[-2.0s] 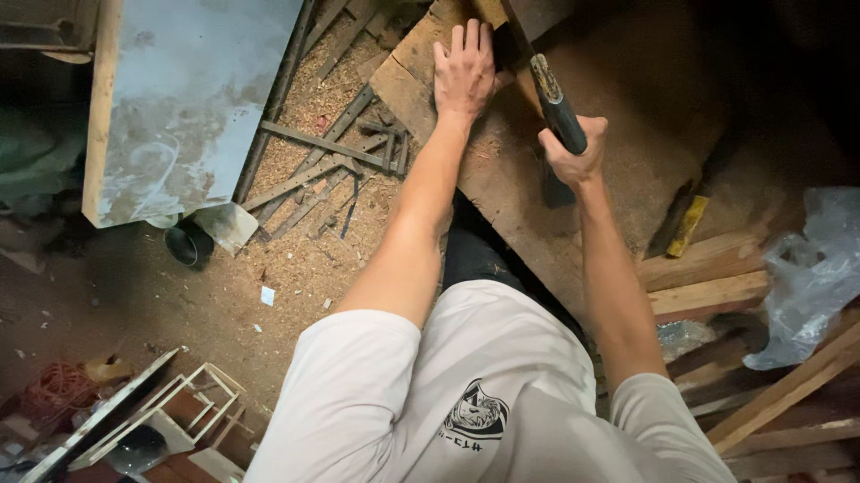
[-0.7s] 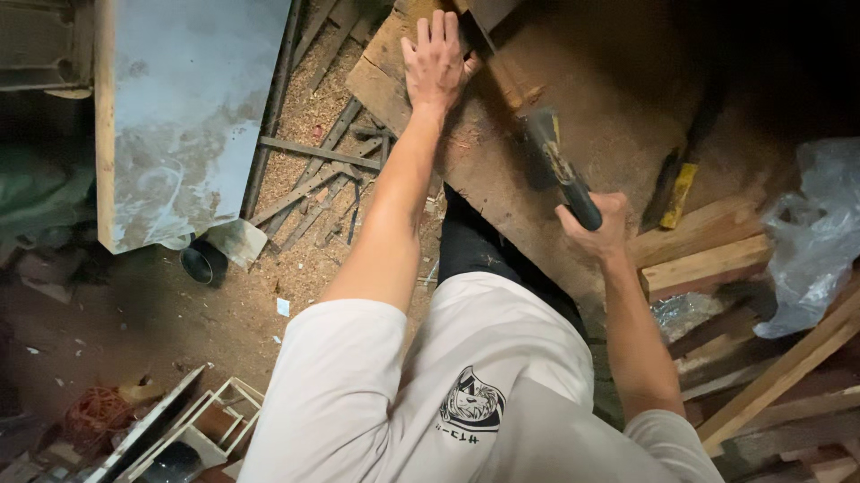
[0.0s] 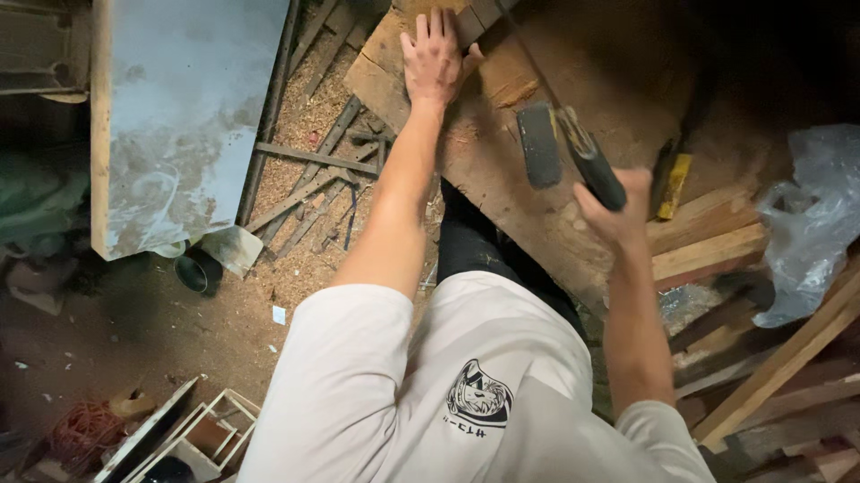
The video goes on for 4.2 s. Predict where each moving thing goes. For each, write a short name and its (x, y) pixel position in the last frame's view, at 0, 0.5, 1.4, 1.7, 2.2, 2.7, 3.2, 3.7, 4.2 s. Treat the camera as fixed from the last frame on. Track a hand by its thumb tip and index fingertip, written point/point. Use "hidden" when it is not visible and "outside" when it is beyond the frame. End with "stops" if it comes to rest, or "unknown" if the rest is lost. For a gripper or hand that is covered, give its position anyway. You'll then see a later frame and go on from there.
hand saw with black handle: (556, 105) (504, 56) (541, 123) (564, 140) (524, 70) (504, 48) (548, 121) (573, 138) (514, 63)
left hand: (477, 47)/(444, 13) (447, 46)/(442, 16) (465, 54)/(446, 20) (452, 37)/outside (462, 40)/(447, 8) (478, 55)/(447, 11) (483, 55)/(451, 13) (477, 39)/(447, 1) (461, 45)/(443, 8)
right hand: (578, 186)/(589, 199) (525, 119)/(533, 127) (564, 199)/(576, 210) (593, 226)/(606, 236) (547, 142)/(557, 150) (524, 113)/(536, 124) (572, 193)/(582, 202) (593, 216)/(597, 215) (535, 130)/(542, 137)

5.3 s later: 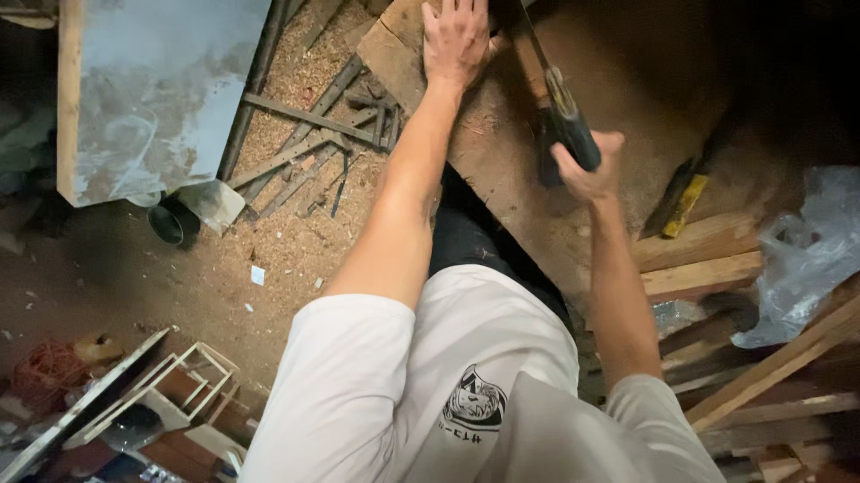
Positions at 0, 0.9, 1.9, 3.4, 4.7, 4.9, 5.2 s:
hand saw with black handle: (550, 72) (559, 115) (563, 142) (555, 148) (593, 182) (590, 164) (606, 181)
dark wooden batten: hidden (519, 3) (516, 7) (537, 28) (555, 19) (555, 28) (561, 19)
left hand: (493, 35)/outside (486, 22)/outside (500, 38)/outside (525, 52)/outside (533, 57)/(513, 18) stops
right hand: (562, 153)/(571, 163) (566, 185)/(575, 198) (571, 220)/(583, 230) (561, 218)/(575, 232) (600, 255)/(611, 264) (592, 237)/(600, 246) (605, 263)/(616, 270)

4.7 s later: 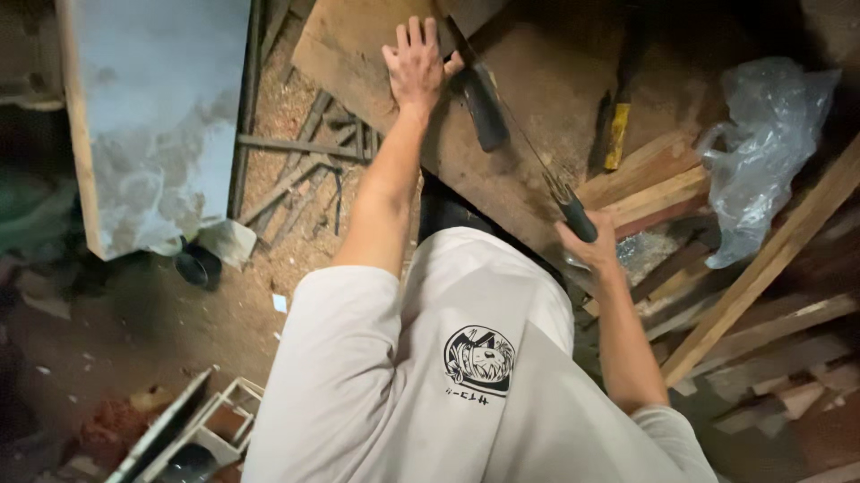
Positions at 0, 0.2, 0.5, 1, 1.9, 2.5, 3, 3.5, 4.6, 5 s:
hand saw with black handle: (537, 157) (531, 140) (544, 152) (512, 138) (517, 124) (550, 156) (538, 144) (556, 159) (531, 161) (536, 157)
dark wooden batten: (465, 17) (468, 25) (471, 16) (470, 21) (463, 12) (463, 20) (462, 26) (469, 30) (484, 30) (483, 26)
left hand: (456, 55)/(426, 24) (459, 58)/(430, 27) (461, 56)/(432, 22) (451, 58)/(431, 30) (450, 66)/(422, 32) (455, 63)/(423, 31) (453, 65)/(421, 33) (447, 60)/(427, 33) (473, 64)/(450, 30) (473, 62)/(450, 22)
right hand: (560, 224)/(572, 232) (549, 209)/(560, 217) (561, 229)/(574, 234) (532, 210)/(549, 219) (542, 194)/(563, 201) (573, 218)/(584, 218) (571, 211)/(581, 214) (587, 217)/(595, 222) (553, 231)/(570, 239) (557, 236)/(571, 245)

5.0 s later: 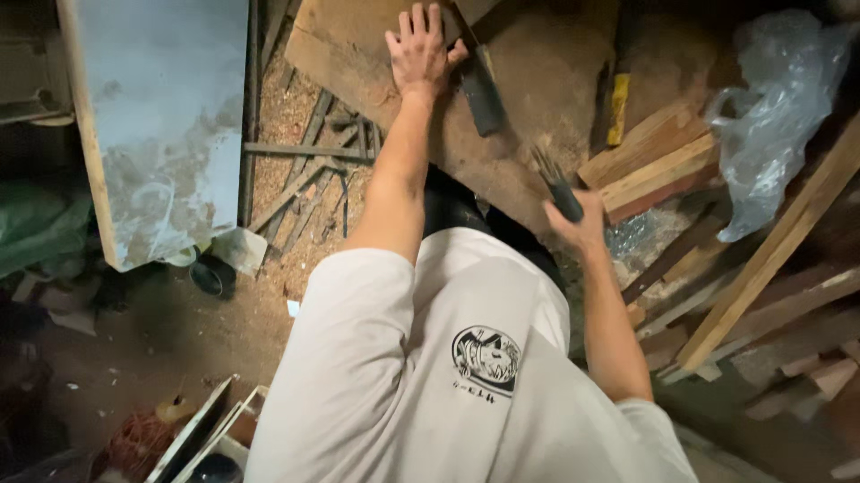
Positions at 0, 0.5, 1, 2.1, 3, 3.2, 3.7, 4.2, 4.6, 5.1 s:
hand saw with black handle: (527, 140) (546, 173) (518, 147) (517, 134) (557, 163) (537, 143) (536, 147) (555, 169) (544, 168) (523, 132)
dark wooden batten: (464, 12) (466, 18) (455, 37) (476, 12) (471, 24) (469, 26) (469, 24) (471, 19) (469, 21) (478, 5)
right hand: (555, 218)/(570, 228) (561, 224)/(569, 232) (543, 216)/(560, 226) (530, 204)/(548, 212) (570, 220)/(586, 232) (557, 212)/(570, 220) (557, 219)/(572, 230) (566, 228)/(580, 238) (554, 221)/(570, 231) (536, 201)/(550, 209)

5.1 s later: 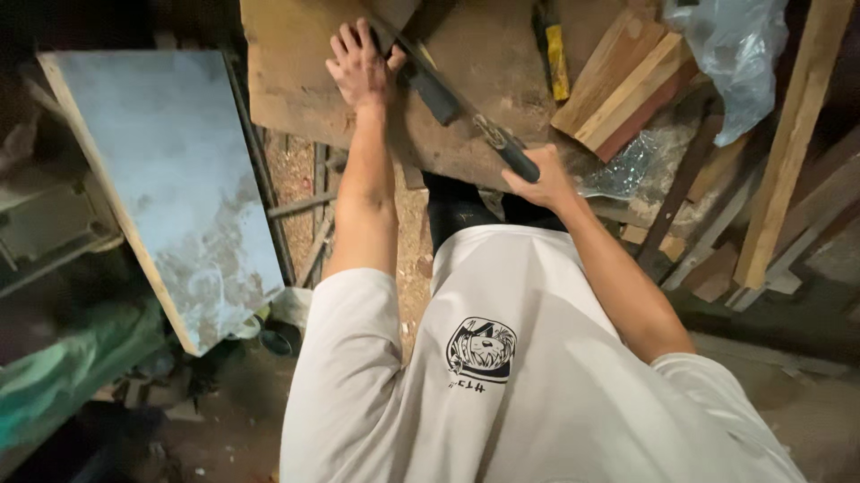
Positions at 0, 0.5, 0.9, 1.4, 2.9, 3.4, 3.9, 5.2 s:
hand saw with black handle: (468, 110) (508, 140) (491, 130) (509, 139) (461, 104) (509, 132) (472, 106) (518, 136)
dark wooden batten: (392, 16) (390, 1) (390, 0) outside outside outside outside outside
left hand: (392, 45)/(354, 19) (396, 50)/(350, 22) (388, 44)/(349, 18) (383, 32)/(339, 11) (390, 41)/(350, 17) (395, 37)/(352, 13) (403, 40)/(359, 15) (402, 28)/(360, 5)
right hand: (506, 171)/(526, 173) (541, 197)/(557, 197) (528, 187)/(544, 190) (546, 186)/(563, 188) (503, 172)/(521, 173) (540, 190)/(555, 192) (510, 173)/(529, 178) (550, 191)/(565, 193)

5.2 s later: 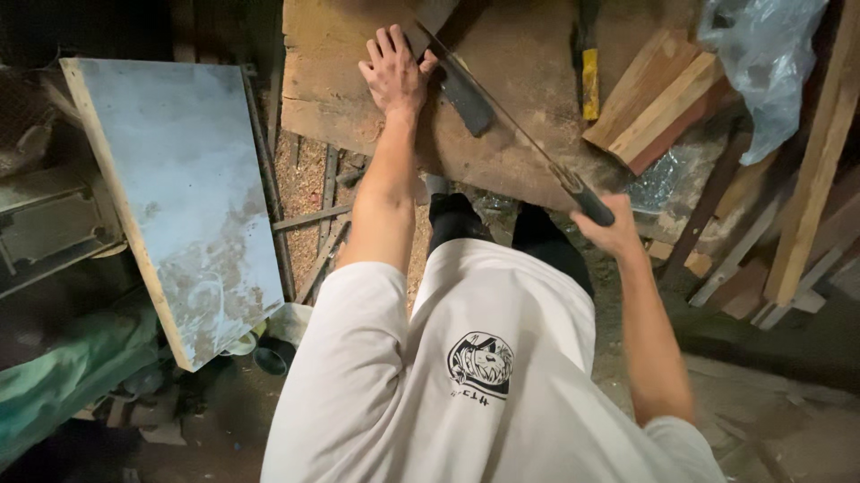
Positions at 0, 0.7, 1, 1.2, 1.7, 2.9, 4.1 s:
hand saw with black handle: (537, 153) (501, 98) (491, 94) (483, 92) (484, 94) (544, 88) (552, 81)
dark wooden batten: (431, 17) (425, 19) (424, 17) (424, 15) (428, 19) (417, 23) (387, 25)
left hand: (428, 47)/(390, 24) (433, 45)/(391, 19) (432, 46)/(392, 22) (431, 46)/(389, 21) (430, 50)/(397, 19) (414, 55)/(388, 24) (389, 64)/(379, 48)
right hand: (567, 208)/(582, 210) (530, 158)/(541, 169) (522, 151)/(536, 164) (516, 151)/(532, 166) (519, 143)/(535, 161) (556, 152)/(570, 163) (545, 136)/(569, 149)

